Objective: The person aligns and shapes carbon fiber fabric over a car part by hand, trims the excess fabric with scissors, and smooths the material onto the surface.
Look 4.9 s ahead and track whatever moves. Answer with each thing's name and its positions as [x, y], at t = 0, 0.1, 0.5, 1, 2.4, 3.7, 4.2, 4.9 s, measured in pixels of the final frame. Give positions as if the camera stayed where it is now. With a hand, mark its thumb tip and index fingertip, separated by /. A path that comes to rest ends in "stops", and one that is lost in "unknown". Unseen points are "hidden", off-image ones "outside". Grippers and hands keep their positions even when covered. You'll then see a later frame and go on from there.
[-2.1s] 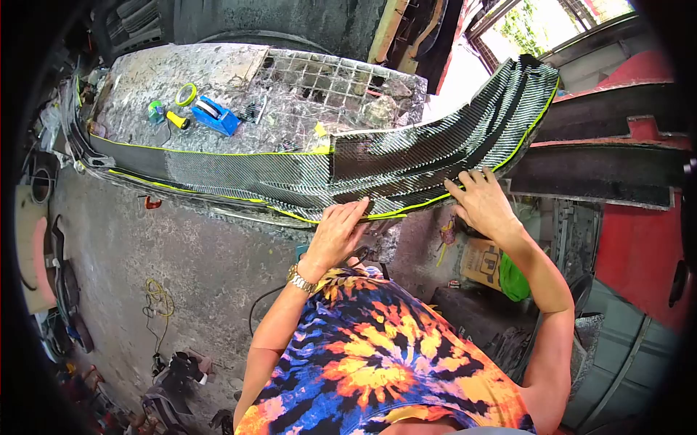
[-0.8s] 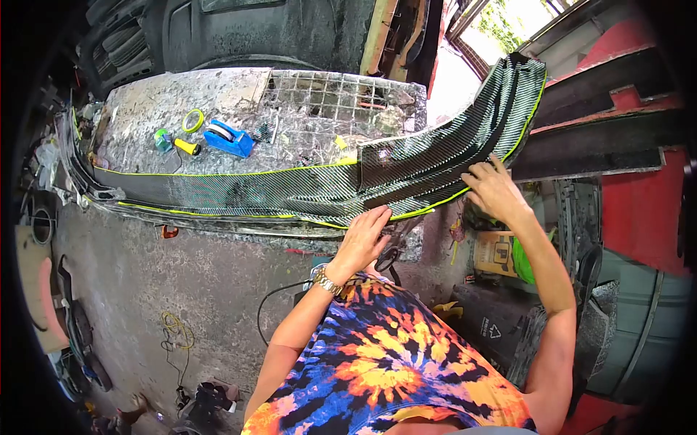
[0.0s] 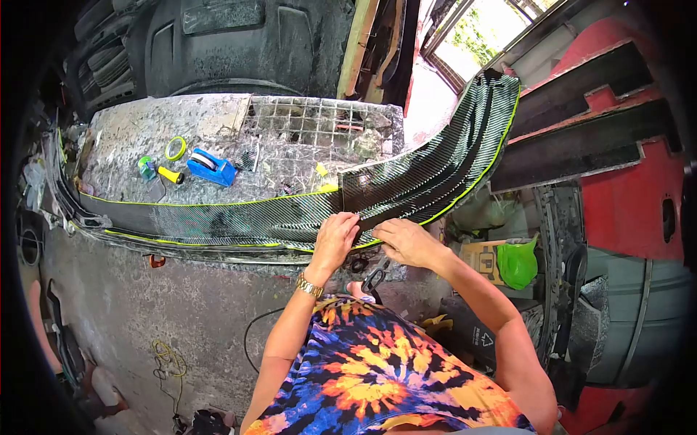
right hand: [386, 247]/[377, 235] [385, 247]/[377, 236] [385, 248]/[376, 235] [386, 249]/[376, 234] [383, 202]/[381, 196] [367, 190]/[367, 181] [363, 191]/[362, 182] [374, 193]/[373, 186]

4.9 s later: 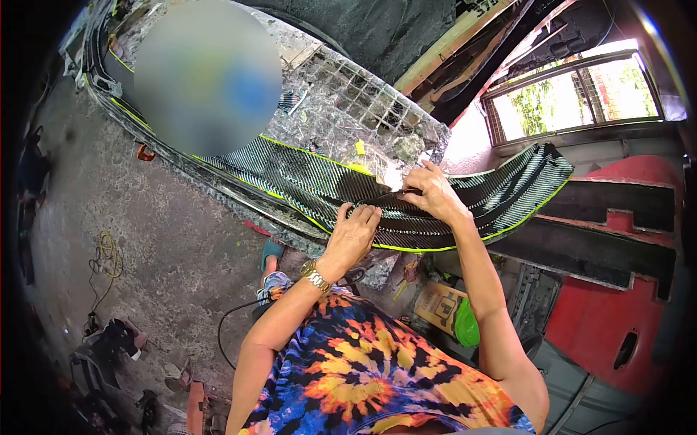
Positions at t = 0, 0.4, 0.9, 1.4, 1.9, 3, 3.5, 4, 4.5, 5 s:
carbon fiber fabric sheet with yellow edge: [475, 204] [473, 203] [473, 204] [471, 207] [465, 204] [435, 209] [433, 198] [440, 199] [483, 210] [483, 210]
black-handled scissors: [357, 275] [357, 275] [357, 275] [357, 275] [357, 275] [357, 275] [358, 268] [412, 316] [435, 317] [459, 280]
left hand: [372, 228]/[378, 210] [374, 225]/[379, 209] [376, 223]/[379, 210] [368, 228]/[378, 210] [372, 194]/[372, 160] [379, 192]/[375, 189] [368, 185]/[370, 177] [373, 190]/[383, 142] [468, 311]/[472, 277] [469, 295]/[468, 289]
right hand: [405, 198]/[407, 190] [401, 192]/[406, 183] [393, 181]/[402, 171] [392, 224]/[386, 210] [388, 227]/[385, 213] [404, 279]/[404, 273] [348, 275]/[341, 284] [392, 316]/[385, 316] [431, 316]/[428, 315] [458, 313]/[445, 290]

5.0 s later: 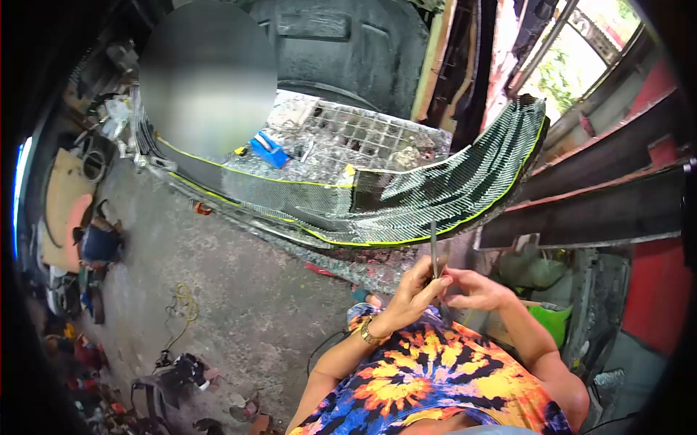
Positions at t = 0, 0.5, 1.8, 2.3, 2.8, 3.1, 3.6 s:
black-handled scissors: [436, 266] [432, 209] [471, 158] [470, 158] [462, 160] [452, 166] [457, 170]
left hand: [445, 280]/[443, 273] [425, 207]/[414, 182] [410, 223]/[383, 204] stops
right hand: [445, 306]/[429, 282] [444, 252]/[445, 220] [471, 180]/[487, 164] [474, 176]/[489, 156] [462, 175]/[482, 164] [453, 180]/[470, 169] [463, 186]/[478, 172]

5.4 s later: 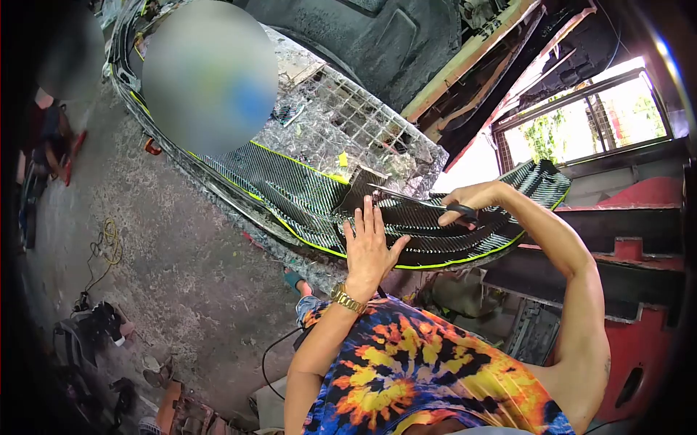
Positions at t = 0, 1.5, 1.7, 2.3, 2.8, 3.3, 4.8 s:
carbon fiber fabric sheet with yellow edge: [452, 232] [453, 231] [452, 231] [452, 231] [453, 229] [453, 227] [433, 216]
black-handled scissors: [433, 204] [430, 198] [423, 198] [425, 200] [408, 189] [407, 186] [338, 272]
left hand: [405, 237]/[375, 206] [405, 238]/[374, 207] [405, 238]/[374, 208] [405, 237]/[374, 208] [406, 237]/[374, 206] [406, 236]/[375, 206] [344, 206]/[343, 164]
right hand: [440, 224]/[454, 223] [438, 209]/[461, 218] [427, 212]/[443, 214] [432, 219]/[450, 214] [411, 206]/[430, 204] [413, 205]/[428, 200] [355, 282]/[356, 275]

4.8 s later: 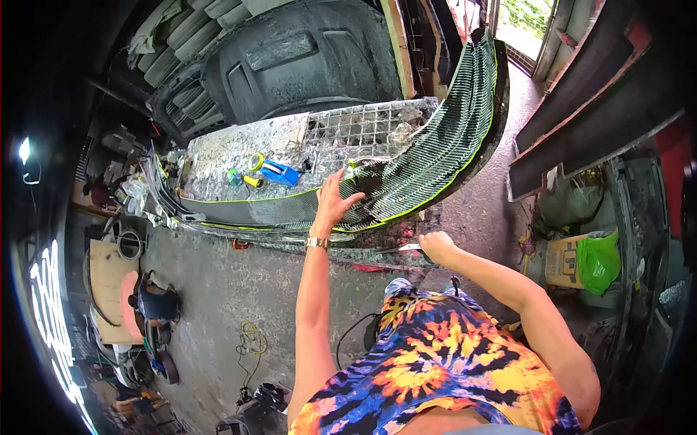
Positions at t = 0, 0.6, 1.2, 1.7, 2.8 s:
black-handled scissors: [408, 249] [410, 235] hidden hidden hidden
left hand: [362, 196]/[341, 170] [365, 194]/[363, 155] [368, 196]/[362, 152] [369, 196]/[362, 182] [373, 181]/[370, 178]
right hand: [427, 250]/[426, 244] [420, 248]/[413, 238] [412, 239]/[400, 224] [353, 215]/[359, 199] [362, 216]/[370, 207]

